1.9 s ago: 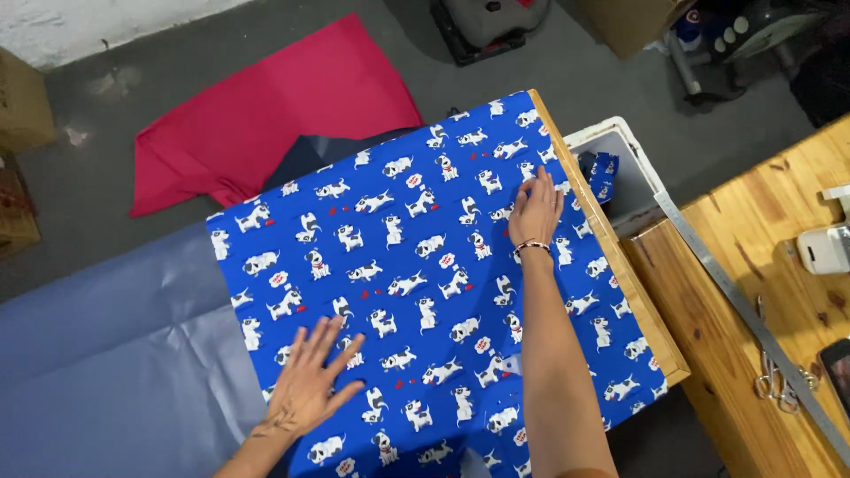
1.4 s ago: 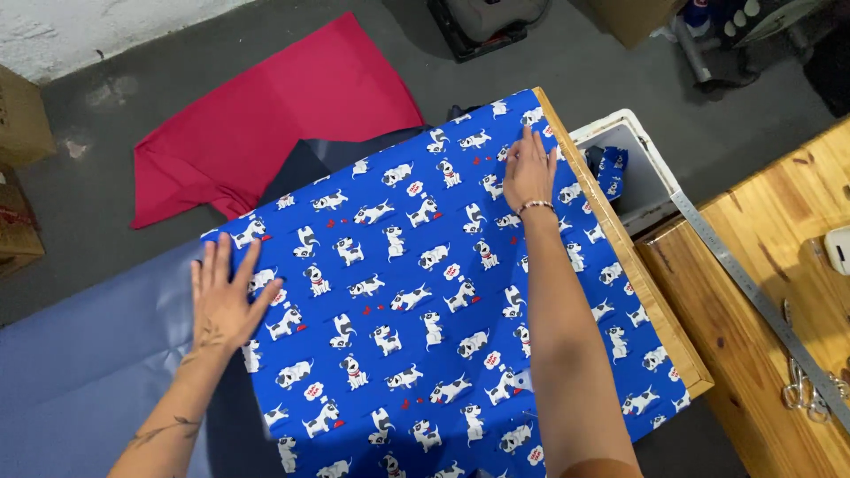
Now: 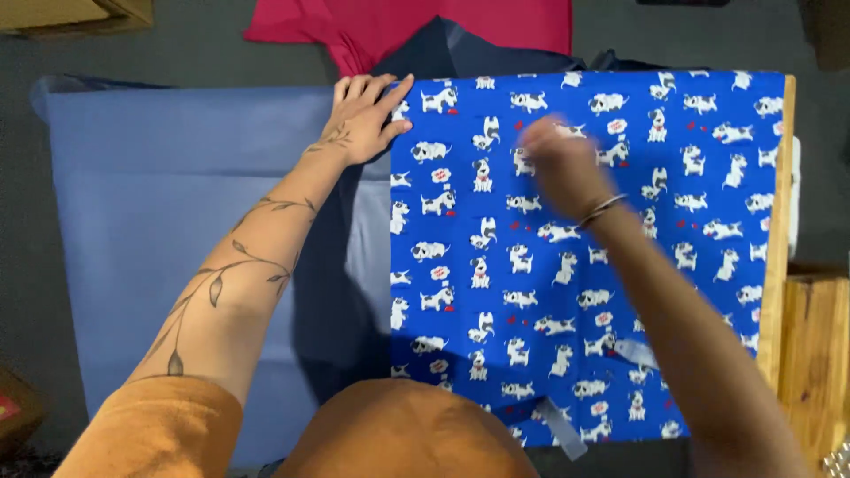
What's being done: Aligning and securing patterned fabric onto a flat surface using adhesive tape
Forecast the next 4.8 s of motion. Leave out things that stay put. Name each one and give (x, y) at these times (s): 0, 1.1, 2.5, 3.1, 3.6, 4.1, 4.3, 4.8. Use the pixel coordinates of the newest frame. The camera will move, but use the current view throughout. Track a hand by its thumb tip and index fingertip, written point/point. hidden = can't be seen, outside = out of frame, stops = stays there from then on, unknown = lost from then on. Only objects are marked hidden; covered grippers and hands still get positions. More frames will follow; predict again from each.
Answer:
blue dog-print fabric: (578, 252) (569, 260) (581, 258) (586, 262) (552, 263) stops
gray-blue vinyl sheet: (206, 246) (197, 230) (215, 230) (216, 228) (218, 236) stops
left hand: (409, 123)/(410, 78) (381, 91)/(384, 82) (384, 93)/(388, 87) (380, 95)/(387, 90) (368, 97)/(365, 61) (279, 343)/(266, 301) (316, 376)/(308, 336) (571, 448)/(578, 407)
right hand: (535, 153)/(521, 157) (382, 116)/(389, 114) (393, 102)/(395, 101) (387, 91)/(403, 98) (382, 216)/(385, 230) (443, 465)/(449, 475) (538, 469)/outside (601, 378)/(613, 371)

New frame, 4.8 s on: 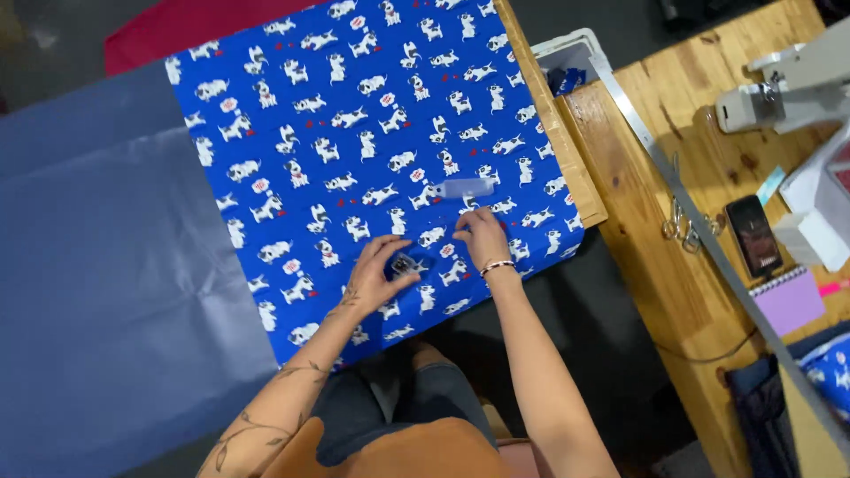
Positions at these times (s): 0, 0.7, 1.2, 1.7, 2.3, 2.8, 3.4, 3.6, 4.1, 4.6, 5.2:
translucent plastic pin container: (402, 266) (389, 268) (397, 264) (390, 265) (388, 268) (397, 267) (394, 269) (395, 269) (399, 274) (405, 288) (427, 318)
left hand: (419, 279)/(408, 241) (406, 265)/(393, 246) (399, 265)/(387, 240) (400, 266)/(385, 253) (407, 274)/(395, 258) (411, 272)/(396, 258) (408, 273)/(394, 259) (407, 273)/(395, 258) (411, 274)/(403, 261) (421, 294)/(419, 280) (431, 315)/(438, 307)
right hand: (453, 234)/(459, 223) (443, 224)/(443, 221) (410, 253)/(408, 252) (398, 260)/(391, 258) (410, 271)/(404, 266) (414, 254)/(406, 257) (421, 235)/(422, 227) (452, 222)/(456, 212) (482, 255)/(488, 252) (456, 391)/(456, 388) (434, 340)/(436, 334)

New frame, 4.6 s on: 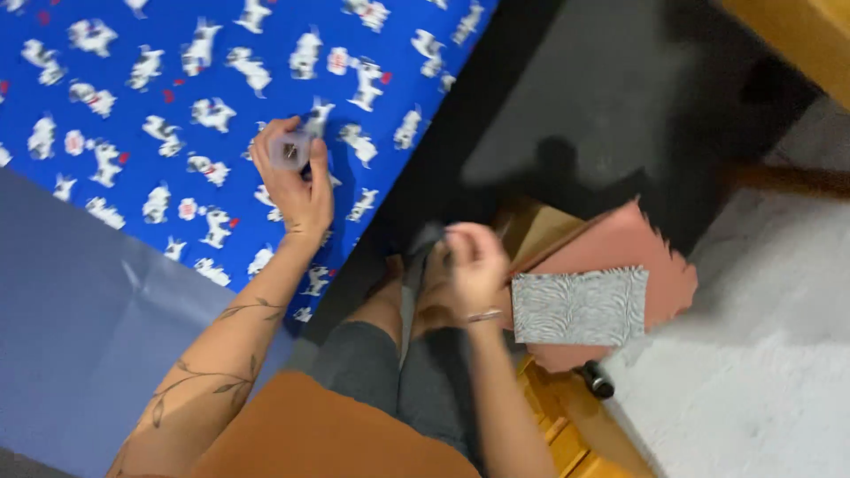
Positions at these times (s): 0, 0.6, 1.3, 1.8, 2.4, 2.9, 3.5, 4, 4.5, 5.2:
blue dog-print fabric: (199, 86) (199, 86) (199, 86) (199, 86) (199, 86) (199, 86) (199, 86) (199, 86) (199, 86) (230, 22)
translucent plastic pin container: (290, 149) (349, 167) (309, 161) (308, 161) (306, 161) (360, 160) (409, 49) outside stops
left hand: (319, 143)/(301, 127) (362, 163)/(360, 146) (336, 152)/(319, 127) unknown
right hand: (456, 230)/(454, 227) (374, 189)/(369, 181) (462, 198)/(471, 199) (424, 201)/(438, 205) (475, 154)/(477, 156) (352, 163)/(339, 156) (411, 59)/(406, 23) outside outside outside

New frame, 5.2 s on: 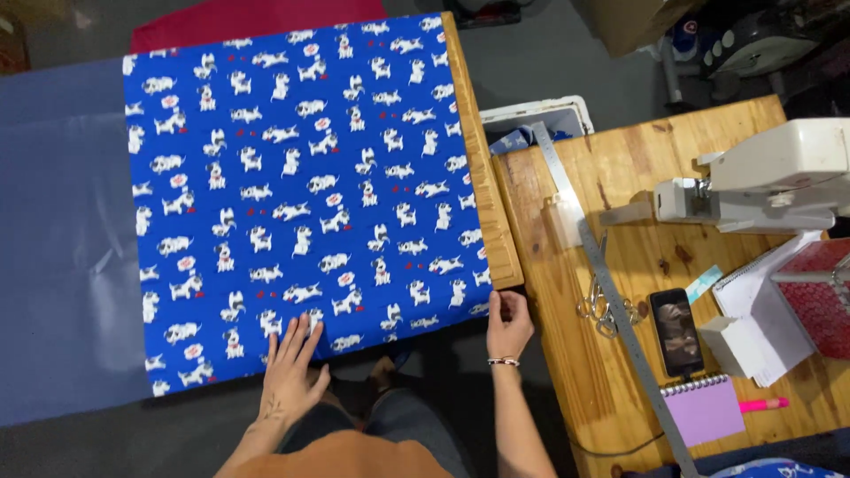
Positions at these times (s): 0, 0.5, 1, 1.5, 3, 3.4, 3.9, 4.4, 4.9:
blue dog-print fabric: (305, 199) (338, 189) (346, 199) (340, 191) (306, 152) stops
gray-blue vinyl sheet: (66, 239) outside outside outside (32, 212) stops
left hand: (325, 366)/(321, 322) (215, 377)/(203, 374) (21, 403)/(25, 414) (59, 427)/(54, 443) (183, 322)/(155, 291) (212, 311)/(178, 277) (238, 235)/(208, 203) (321, 127)/(299, 83) (326, 111)/(311, 73)
right hand: (496, 292)/(505, 293) (469, 307)/(477, 317) (478, 322)/(493, 346) (488, 348)/(498, 374) (441, 331)/(455, 321) (355, 256)/(377, 219) (446, 250)/(475, 224) (441, 228)/(472, 207) (362, 96)/(381, 65)

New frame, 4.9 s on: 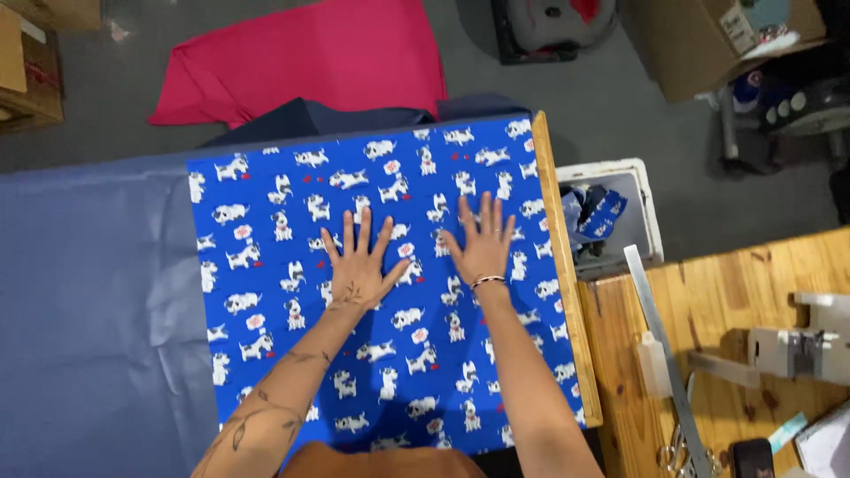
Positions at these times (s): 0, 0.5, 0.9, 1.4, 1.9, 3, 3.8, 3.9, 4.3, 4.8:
translucent plastic pin container: (724, 370) (724, 370) (724, 370) (724, 370) (724, 370) (500, 281) (412, 311) (402, 311) (378, 309) (373, 331)
left hand: (408, 261)/(392, 218) (319, 198)/(295, 157) (341, 281)/(319, 241) (446, 237)/(449, 204) (509, 179)/(525, 148) (513, 288)/(543, 255) (414, 324)/(427, 300) (414, 324)/(419, 300) (387, 319)/(390, 294) (357, 343)/(373, 318)
right hand: (442, 232)/(462, 198) (483, 192)/(510, 162) (467, 191)/(497, 161) (477, 193)/(508, 164) (518, 208)/(548, 185) (537, 295)/(548, 283) (438, 302)/(433, 298) (432, 301)/(427, 299) (405, 306)/(394, 300) (453, 298)/(442, 286)

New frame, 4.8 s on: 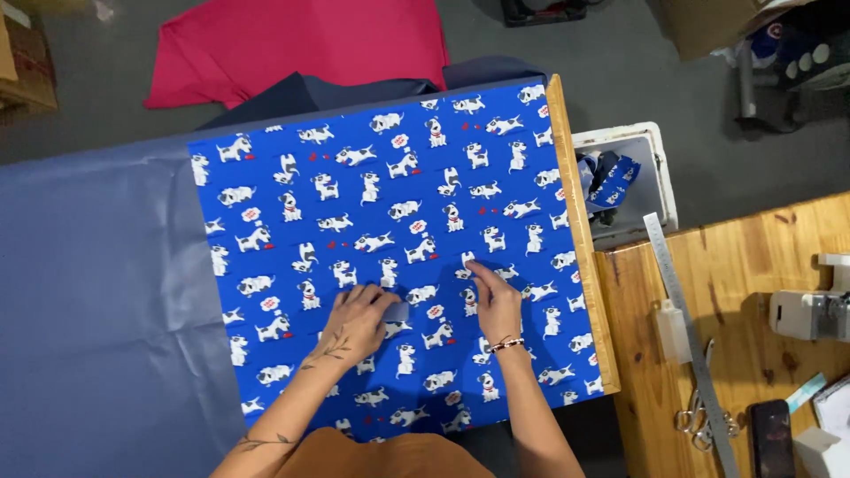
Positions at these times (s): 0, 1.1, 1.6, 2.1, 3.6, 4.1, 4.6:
left hand: (382, 326)/(396, 302) (550, 128)/(549, 92) (538, 110)/(549, 87) (539, 107)/(545, 76) (546, 116)/(546, 77) (413, 150)/(400, 124) (313, 205)/(279, 176)
right hand: (477, 278)/(465, 267) (497, 249)/(497, 240) (552, 108)/(554, 106) (544, 112)/(546, 110) (548, 112)/(568, 108) (455, 280)/(451, 266) (431, 241)/(428, 244)

